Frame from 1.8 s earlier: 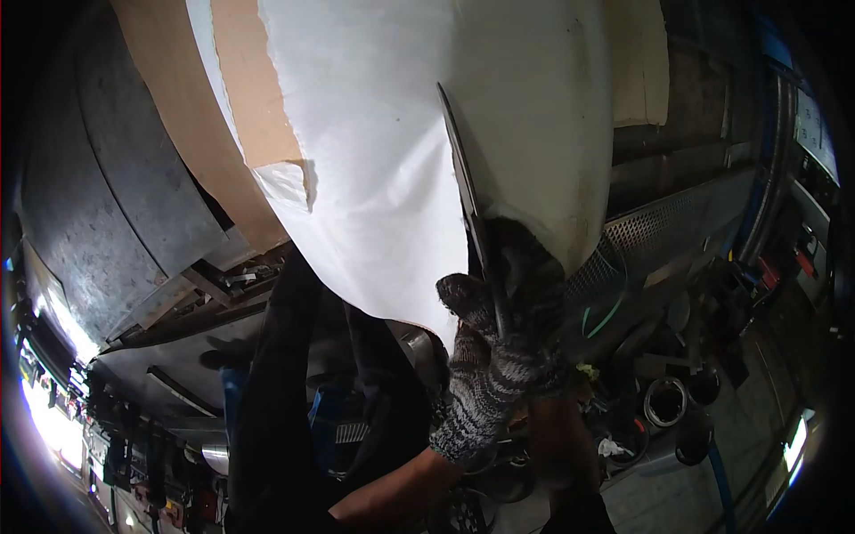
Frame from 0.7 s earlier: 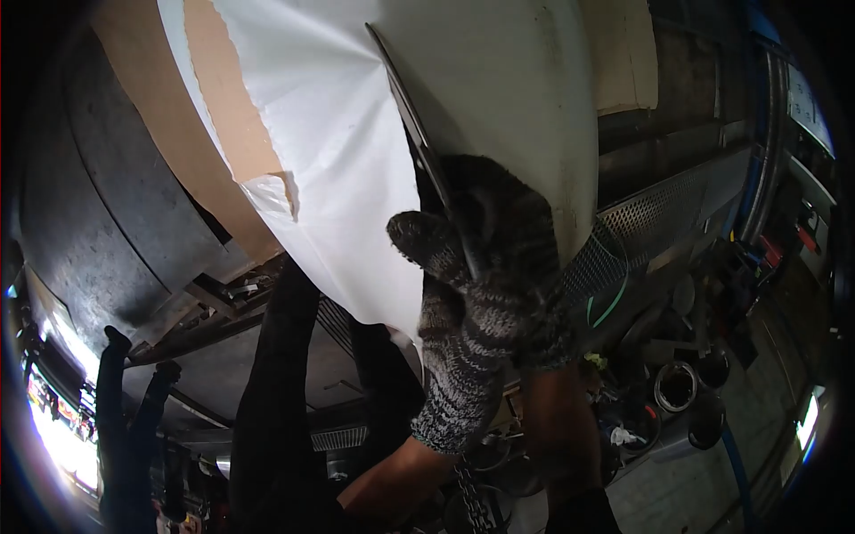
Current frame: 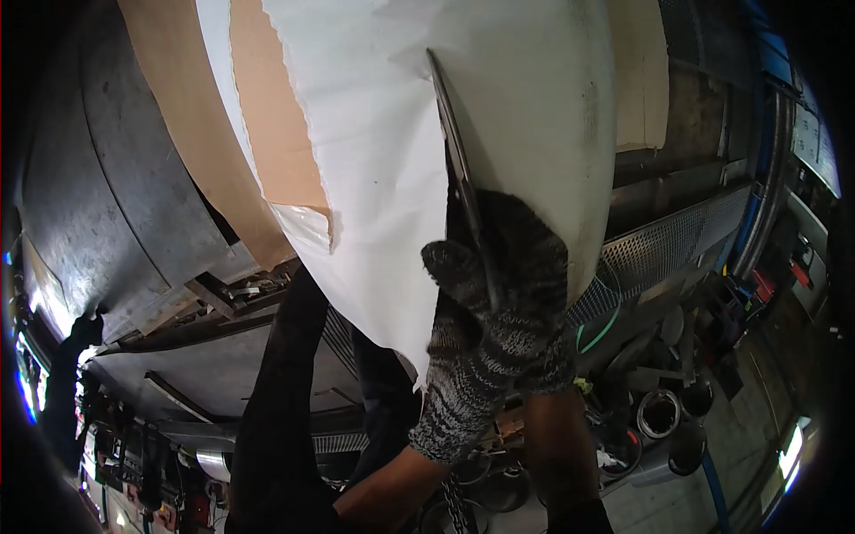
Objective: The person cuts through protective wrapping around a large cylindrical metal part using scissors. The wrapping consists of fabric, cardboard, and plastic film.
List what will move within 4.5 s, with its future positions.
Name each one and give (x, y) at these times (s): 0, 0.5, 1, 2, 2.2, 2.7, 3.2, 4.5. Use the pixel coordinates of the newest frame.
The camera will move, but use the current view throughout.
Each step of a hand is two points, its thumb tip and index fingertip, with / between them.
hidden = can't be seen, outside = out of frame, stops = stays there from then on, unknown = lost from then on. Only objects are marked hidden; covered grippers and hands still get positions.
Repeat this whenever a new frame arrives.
large metal scissors: (469, 200) (469, 169) (467, 159) (453, 95) (472, 118) (469, 69) (451, 49) (447, 32)
left hand: (481, 334)/(480, 311) (484, 317)/(480, 292) (483, 308)/(478, 283) (529, 231)/(513, 184) (498, 243)/(502, 207) (539, 219)/(485, 170) (532, 176)/(454, 135) (545, 149)/(436, 88)
right hand: (417, 258)/(461, 197) (421, 227)/(463, 169) (412, 200)/(457, 151) (458, 194)/(480, 71) (483, 244)/(492, 149) (441, 150)/(453, 91) (394, 117)/(439, 85) (419, 90)/(430, 64)

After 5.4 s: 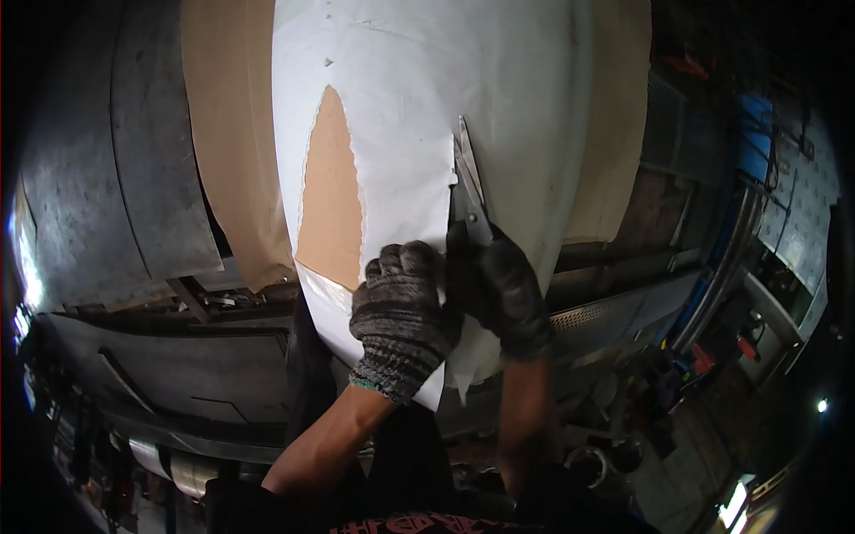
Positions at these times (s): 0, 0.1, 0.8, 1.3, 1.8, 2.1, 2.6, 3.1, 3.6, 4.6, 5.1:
large metal scissors: (476, 214) (481, 217) (514, 228) (491, 223) (454, 215) (457, 216) (475, 218) (546, 188) (456, 255) (437, 189) (428, 166)
white and brown corrugated cardboard wrapping: (401, 207) (402, 212) (402, 196) (369, 176) (349, 180) (392, 195) (408, 279) (413, 260) (370, 277) (357, 275) (357, 195)
left hand: (450, 289)/(425, 258) (460, 312)/(429, 273) (453, 250)/(427, 245) (410, 252)/(383, 266) (379, 257)/(371, 262) (473, 318)/(464, 297) (448, 168)/(444, 115) (474, 167)/(430, 101) (380, 160)/(382, 147) (376, 173)/(390, 157) (449, 262)/(441, 203)
right hand: (471, 252)/(455, 238) (511, 229)/(461, 232) (547, 220)/(495, 249) (498, 241)/(458, 255) (435, 246)/(434, 237) (442, 246)/(451, 230) (459, 254)/(459, 236) (513, 233)/(506, 217) (471, 278)/(431, 275) (417, 218)/(416, 205) (445, 205)/(420, 194)

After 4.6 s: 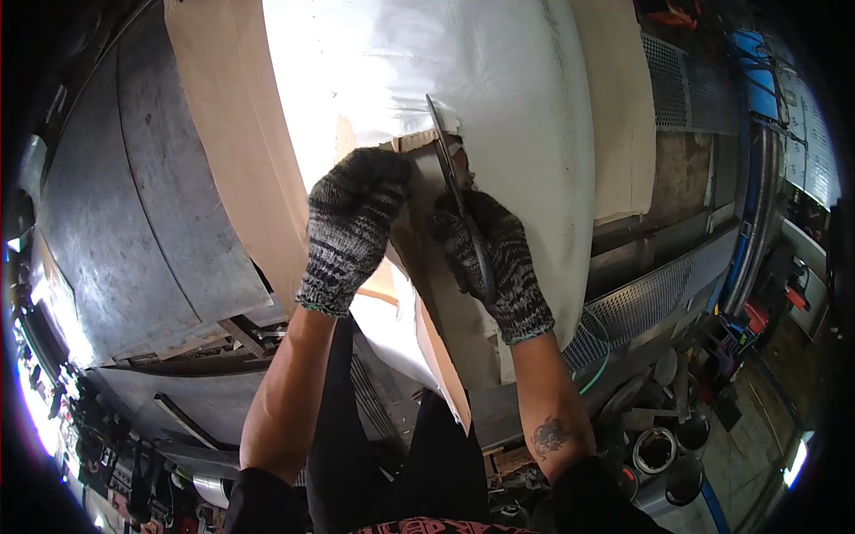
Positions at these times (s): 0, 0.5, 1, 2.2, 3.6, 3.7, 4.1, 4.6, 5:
large metal scissors: (456, 190) (443, 170) (445, 185) (472, 168) (436, 215) (423, 217) (328, 189) (309, 136) (311, 129)
white and brown corrugated cardboard wrapping: (394, 280) (378, 205) (378, 205) (408, 234) (298, 227) (285, 240) (271, 253) (272, 255) (281, 261)
left hand: (395, 185)/(405, 168) (473, 251)/(455, 199) (482, 282)/(434, 243) (415, 109)/(399, 125) (222, 202)/(229, 197) (206, 208)/(212, 203) (187, 207)/(195, 199) (191, 214)/(199, 214) (194, 209)/(209, 205)
right hand: (441, 219)/(440, 208) (466, 202)/(442, 198) (418, 199)/(436, 194) (433, 195)/(458, 197) (438, 250)/(429, 242) (428, 250)/(409, 237) (317, 224)/(319, 187) (291, 159)/(304, 162) (290, 159)/(293, 162)

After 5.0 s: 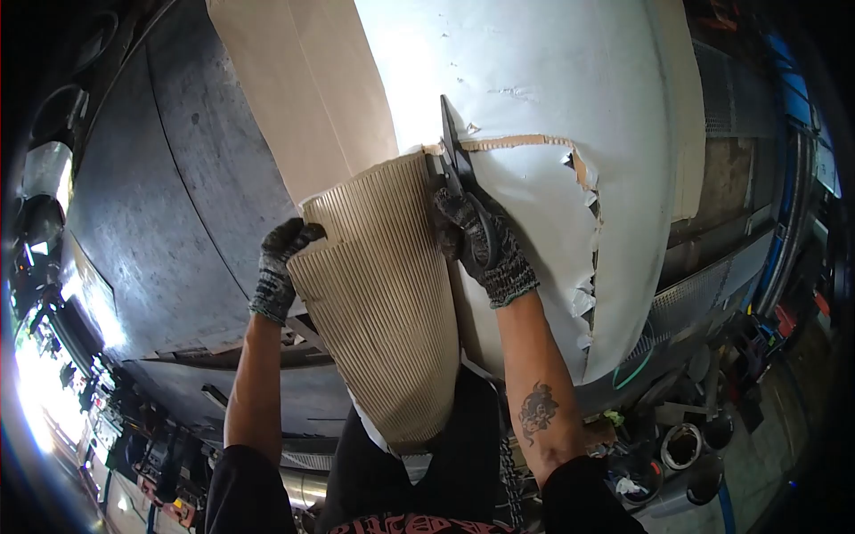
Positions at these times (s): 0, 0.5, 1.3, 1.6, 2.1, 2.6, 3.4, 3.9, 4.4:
large metal scissors: (461, 167) (455, 158) (444, 171) (436, 153) (432, 127) (429, 120) (431, 116) (433, 120) (434, 110)
white and brown corrugated cardboard wrapping: (381, 274) (408, 256) (398, 235) (399, 236) (381, 238) (485, 86) stops
left hand: (289, 226)/(306, 221) (407, 105)/(394, 90) (429, 153)/(416, 143) (405, 144)/(397, 148) (416, 135)/(403, 128) (437, 151)/(428, 151) (423, 147)/(412, 133) (422, 180)/(404, 140) (402, 144)/(430, 144)
right hand: (444, 198)/(438, 197) (455, 217)/(446, 186) (428, 203)/(447, 191) (419, 180)/(431, 170) (417, 164)/(433, 145) (427, 167)/(437, 148) (426, 176)/(442, 140) (419, 157)/(435, 135) (417, 147)/(434, 124)

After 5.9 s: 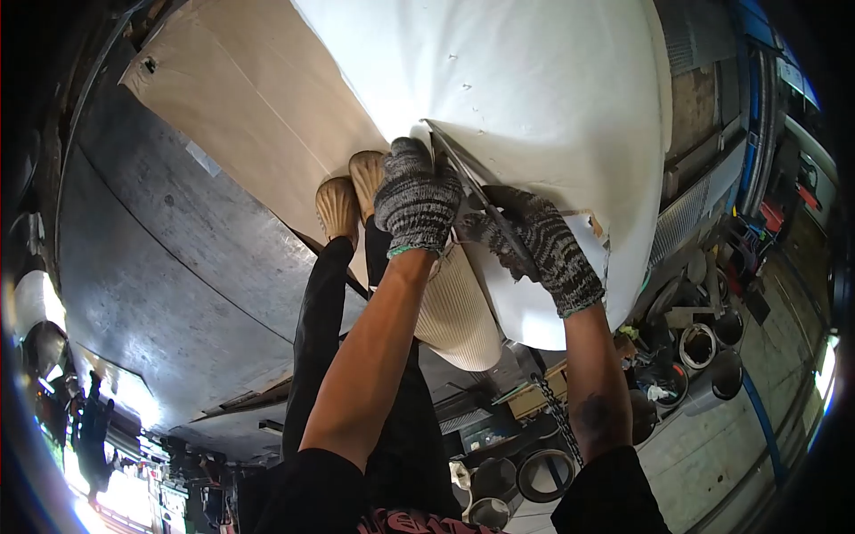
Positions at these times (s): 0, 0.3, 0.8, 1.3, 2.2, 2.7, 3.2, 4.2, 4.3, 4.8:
large metal scissors: (477, 190) (464, 187) (441, 172) (432, 168) (419, 169) (420, 169) (462, 147) (531, 296) (533, 298) (515, 311)
white and brown corrugated cardboard wrapping: (501, 133) (496, 140) (481, 148) (485, 140) (485, 140) (485, 140) (471, 113) (477, 148) (476, 149) (472, 170)
left hand: (438, 158)/(415, 154) (431, 171)/(414, 191) (411, 193)/(408, 193) (467, 221)/(458, 209) (478, 235)/(420, 203) (480, 224)/(428, 195) (421, 115)/(395, 109) (481, 192)/(480, 188) (496, 196)/(492, 192) (485, 162)/(481, 156)
right hand: (482, 235)/(480, 203) (473, 237)/(469, 193) (432, 201)/(429, 180) (441, 207)/(448, 169) (428, 217)/(423, 183) (430, 221)/(430, 190) (476, 175)/(462, 153) (504, 337)/(508, 314) (509, 339)/(512, 316) (503, 347)/(500, 325)

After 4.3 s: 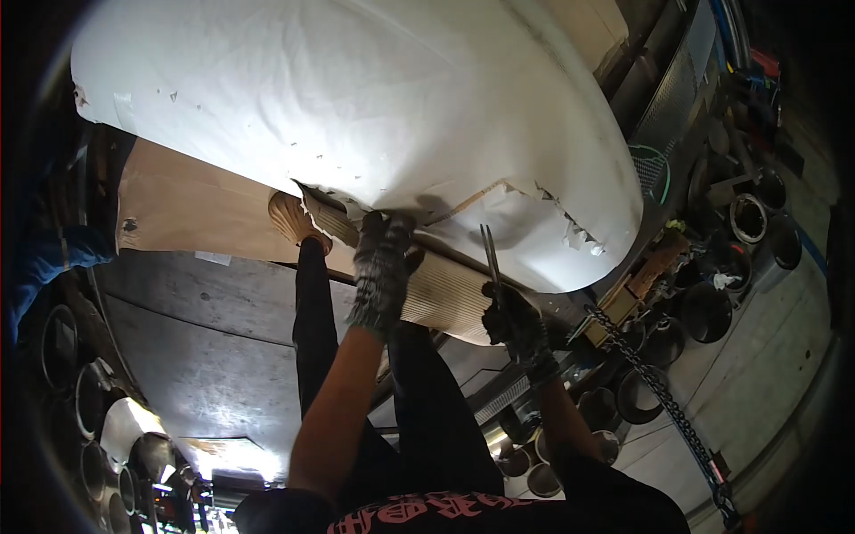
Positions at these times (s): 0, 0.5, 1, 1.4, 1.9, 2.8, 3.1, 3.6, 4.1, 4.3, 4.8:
large metal scissors: (494, 274) (483, 290) (474, 282) (521, 212) (622, 39) (524, 212) (449, 52) (449, 30) (444, 32) (433, 18) (416, 16)
white and brown corrugated cardboard wrapping: (394, 160) (399, 180) (465, 17) (416, 77) (466, 74) (402, 57) (386, 6) outside outside outside outside
left hand: (394, 221)/(397, 213) (370, 200)/(375, 187) (645, 122)/(625, 69) (495, 187)/(486, 114) (400, 25)/outside outside (253, 8)/outside (370, 16)/outside (346, 13)/outside (341, 14)/(334, 2) (330, 11)/(322, 11)
right hand: (479, 320)/(482, 295) (479, 326)/(475, 306) (465, 339)/(470, 308) (451, 259)/(452, 221) (601, 95)/(604, 72) (478, 151)/(463, 122) (458, 107)/(465, 56) (458, 71)/(456, 69) (444, 60)/(444, 62) (433, 57)/(440, 52) (421, 62)/(430, 41)

